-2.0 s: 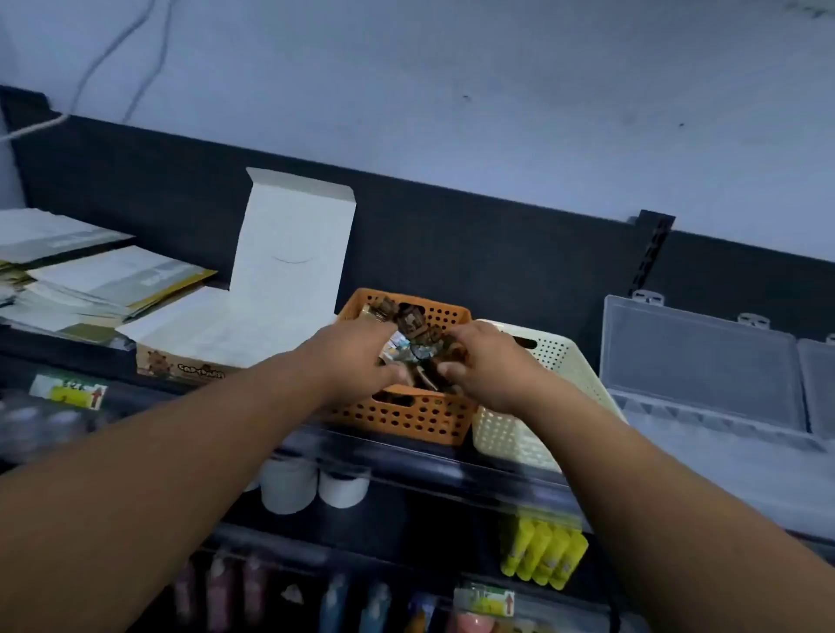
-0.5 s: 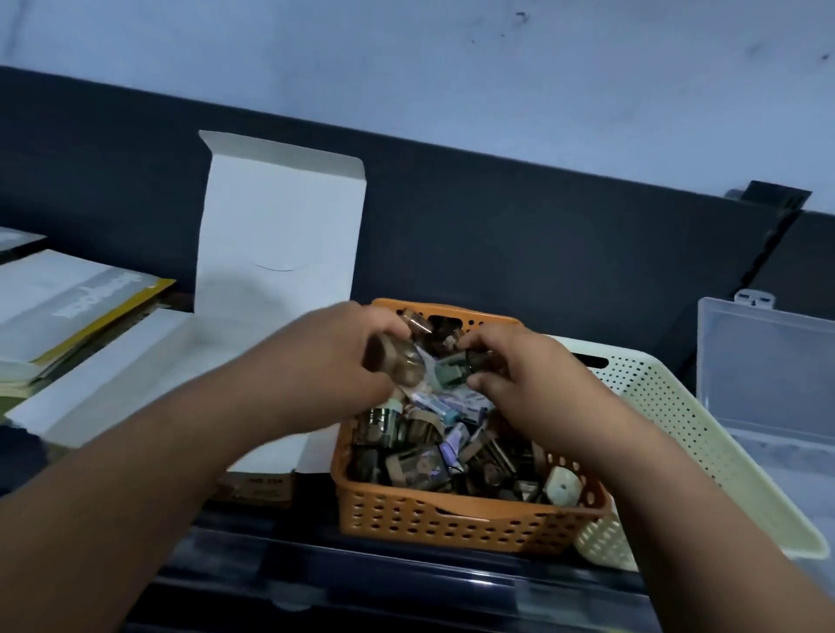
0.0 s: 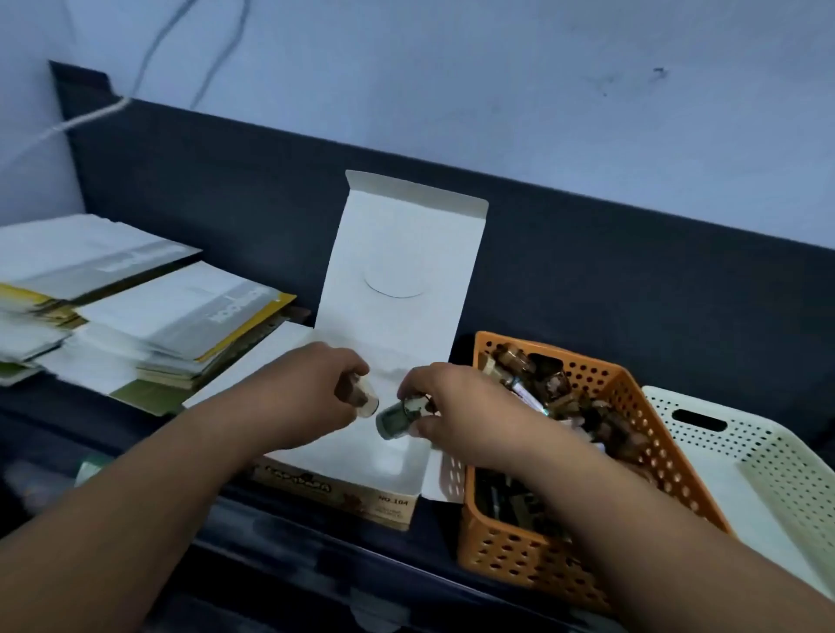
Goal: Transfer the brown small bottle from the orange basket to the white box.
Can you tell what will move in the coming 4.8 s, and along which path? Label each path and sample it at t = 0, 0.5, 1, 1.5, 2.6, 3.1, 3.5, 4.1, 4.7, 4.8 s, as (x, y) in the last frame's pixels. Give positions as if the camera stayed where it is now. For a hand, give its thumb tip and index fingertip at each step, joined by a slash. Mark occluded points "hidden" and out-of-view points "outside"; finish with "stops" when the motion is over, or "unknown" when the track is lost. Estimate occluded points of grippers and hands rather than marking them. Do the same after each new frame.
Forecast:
brown small bottle: (361, 395) (330, 400) stops
green small bottle: (402, 416) (401, 424) (401, 432) (401, 440) stops
green small bottle: hidden hidden hidden (451, 369) (368, 439) stops
brown small bottle: hidden hidden (590, 506) (483, 386) (402, 388) stops
brown small bottle: hidden hidden hidden hidden hidden (569, 486) (392, 362) hidden hidden hidden
brown small bottle with beige cap: hidden hidden hidden hidden (560, 465) (594, 428) (457, 389) hidden hidden hidden
left hand: (358, 403)/(374, 361) (539, 451)/(565, 401) (527, 472)/(561, 435) (439, 367)/(458, 324) (573, 515)/(584, 468) (572, 506)/(597, 478) (407, 374)/(414, 343) (476, 382)/(478, 341) (564, 391)/(566, 351) (571, 391)/(577, 353)
right hand: (408, 419)/(396, 386) (563, 471)/(540, 428) (606, 519)/(583, 487) (489, 384)/(491, 369) (551, 492)/(515, 467) (594, 451)/(591, 421) (459, 405)/(457, 371) (569, 392)/(562, 359) (613, 447)/(595, 409) (612, 444)/(592, 402)

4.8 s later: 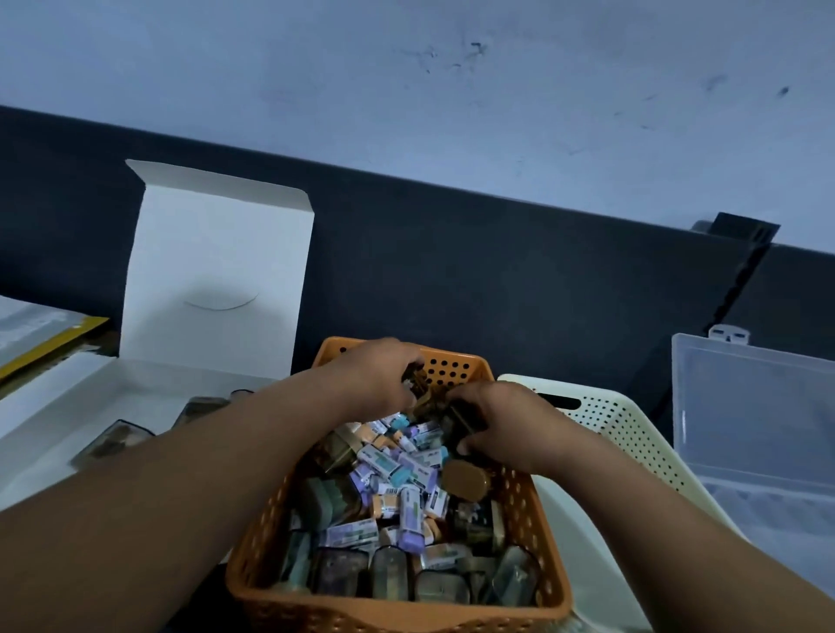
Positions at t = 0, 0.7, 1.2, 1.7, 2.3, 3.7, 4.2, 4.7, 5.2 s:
brown small bottle: (416, 378) (380, 370) (147, 402) hidden hidden hidden hidden hidden hidden
brown small bottle: (463, 418) (442, 379) (207, 400) hidden hidden hidden hidden hidden hidden
brown small bottle with beige cap: hidden hidden hidden hidden hidden (331, 398) (127, 417) hidden hidden
brown small bottle with brown cap: (465, 480) (465, 480) (465, 480) (465, 480) (472, 447) (432, 395) (203, 404) hidden hidden
left hand: (417, 394)/(427, 350) (375, 377)/(388, 360) (136, 391)/(148, 364) (287, 402)/(300, 375) (423, 508)/(438, 457) (334, 429)/(358, 376) (118, 438)/(143, 373) (294, 420)/(298, 361) (368, 452)/(381, 391)
right hand: (459, 445)/(443, 401) (438, 403)/(437, 344) (192, 434)/(202, 364) (379, 417)/(367, 369) (468, 452)/(447, 430) (436, 396)/(419, 361) (194, 416)/(183, 370) (354, 416)/(348, 390) (393, 468)/(383, 447)

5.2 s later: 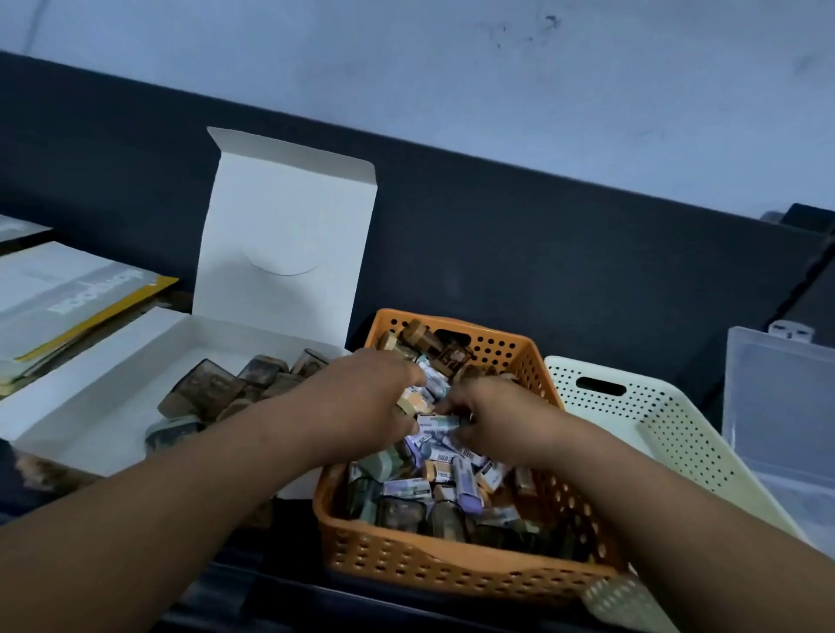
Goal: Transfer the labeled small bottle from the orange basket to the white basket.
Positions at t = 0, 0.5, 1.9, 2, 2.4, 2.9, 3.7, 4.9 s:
teal labeled small bottle: (438, 423) (559, 398) hidden hidden hidden (677, 521) stops
teal labeled small bottle: hidden hidden hidden hidden (483, 413) (592, 407) (644, 485) (644, 485)
left hand: (426, 416)/(437, 361) (474, 451)/(486, 438) (466, 417)/(470, 401) (459, 429)/(462, 417) (451, 459)/(461, 438) (466, 360)/(488, 378) (504, 429)/(512, 413) (434, 397)/(441, 390)
right hand: (446, 434)/(435, 414) (563, 410)/(553, 403) (497, 443)/(478, 406) (486, 438)/(469, 405) (496, 424)/(481, 409) (612, 429)/(597, 407) (612, 430)/(601, 395) (488, 452)/(474, 446)

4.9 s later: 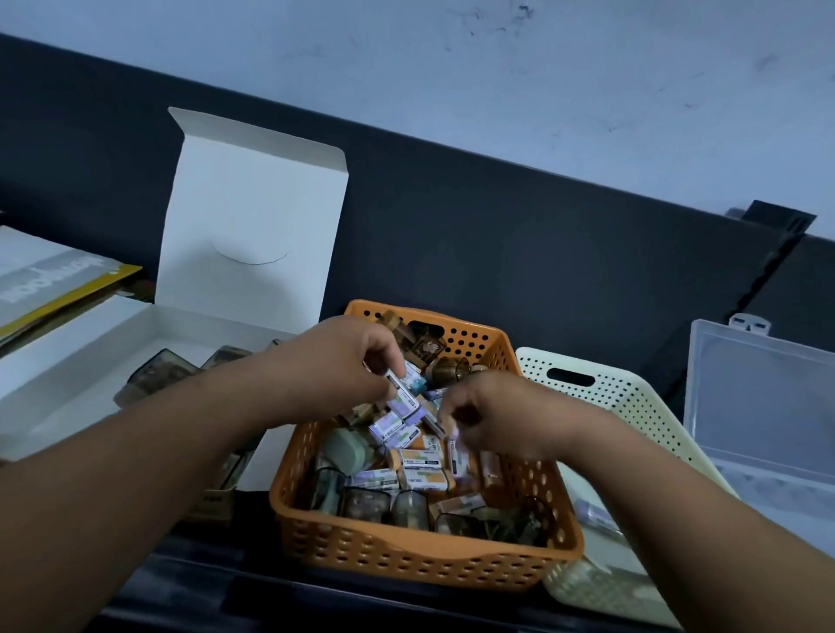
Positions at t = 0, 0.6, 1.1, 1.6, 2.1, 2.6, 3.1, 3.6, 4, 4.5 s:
purple labeled small bottle: (401, 392) (580, 426) hidden hidden hidden (566, 500) stops
purple labeled small bottle: hidden hidden hidden (391, 423) (484, 365) (569, 401) (605, 455) hidden hidden hidden
teal labeled small bottle: hidden hidden hidden hidden (418, 379) (462, 391) (587, 414) hidden hidden hidden
labeled small bottle: hidden hidden hidden hidden hidden hidden hidden hidden (379, 386) (401, 403)
left hand: (400, 386)/(406, 380) (590, 418)/(600, 409) (444, 384)/(448, 336) (375, 396)/(391, 341) (427, 394)/(443, 355) (435, 416)/(444, 417) (590, 410)/(588, 388) (448, 390)/(455, 366) (396, 400)/(405, 372) (419, 419)/(430, 391)
right hand: (455, 441)/(441, 436) (626, 451)/(626, 392) (491, 425)/(483, 348) (404, 435)/(383, 398) (489, 376)/(493, 365) (573, 414)/(577, 399) (618, 435)/(628, 406) (500, 422)/(485, 375) (429, 486)/(397, 443) (447, 438)/(441, 421)

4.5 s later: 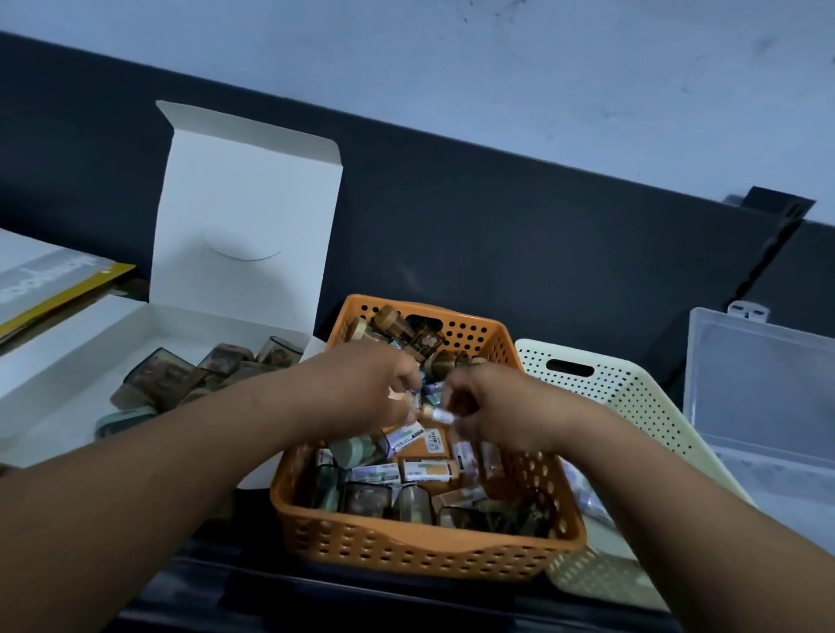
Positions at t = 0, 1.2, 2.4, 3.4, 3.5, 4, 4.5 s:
orange labeled small bottle: (436, 414) (589, 463) hidden hidden hidden hidden hidden
purple labeled small bottle: hidden (422, 441) (559, 387) hidden hidden hidden hidden
labeled small bottle: hidden hidden hidden hidden hidden (397, 359) (439, 344)
left hand: (419, 413)/(429, 384) (529, 391)/(535, 355) (453, 434)/(488, 438) (427, 352)/(425, 333) (403, 359)/(401, 344) (382, 352)/(392, 328) (381, 349)/(392, 328)
right hand: (447, 431)/(441, 415) (595, 419)/(589, 374) (559, 410)/(574, 393) (502, 397)/(494, 356) (458, 395)/(444, 363) (386, 390)/(388, 336) (452, 365)/(443, 350)

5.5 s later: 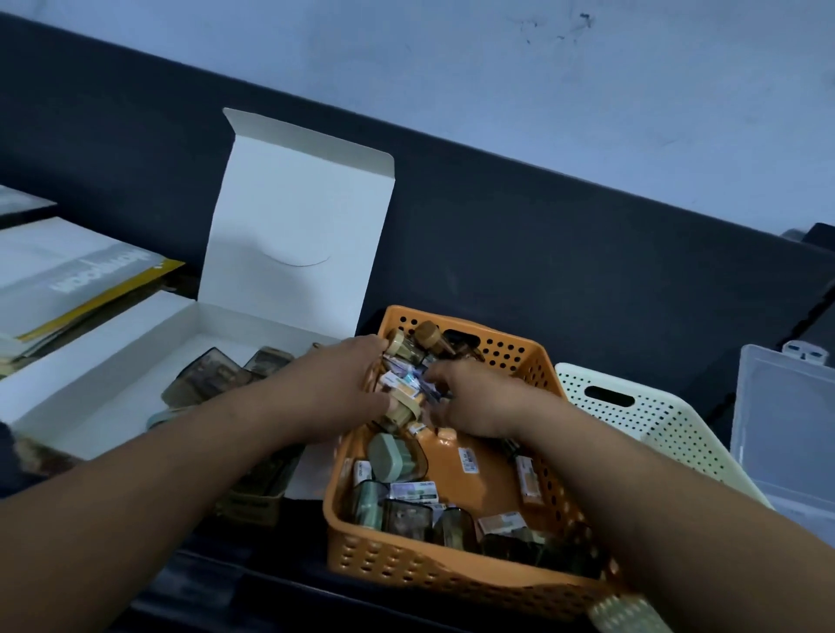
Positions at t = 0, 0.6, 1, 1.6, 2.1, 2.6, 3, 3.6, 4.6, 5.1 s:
teal labeled small bottle: hidden hidden (417, 387) (433, 397) (474, 370) hidden hidden hidden hidden hidden
green small bottle with mint cap: (395, 457) (395, 457) (395, 457) (395, 457) (395, 457) (395, 457) (395, 457) (497, 397) (272, 353) hidden
brown small bottle with beige cap: (397, 410) (397, 410) (397, 410) (397, 410) (397, 410) (397, 410) hidden hidden (157, 342) hidden
left hand: (399, 394)/(393, 329) (399, 392)/(394, 328) (397, 395)/(395, 332) (397, 395)/(397, 335) (396, 393)/(398, 336) (400, 396)/(402, 341) (398, 394)/(398, 337) (442, 413)/(459, 363) (181, 351)/(185, 329) (356, 385)/(374, 339)
right hand: (422, 413)/(416, 371) (439, 395)/(431, 389) (425, 430)/(411, 367) (442, 423)/(412, 370) (456, 385)/(446, 370) (602, 422)/(601, 380) (413, 463)/(396, 424) (498, 430)/(495, 386) (279, 371)/(271, 324) (388, 424)/(375, 378)

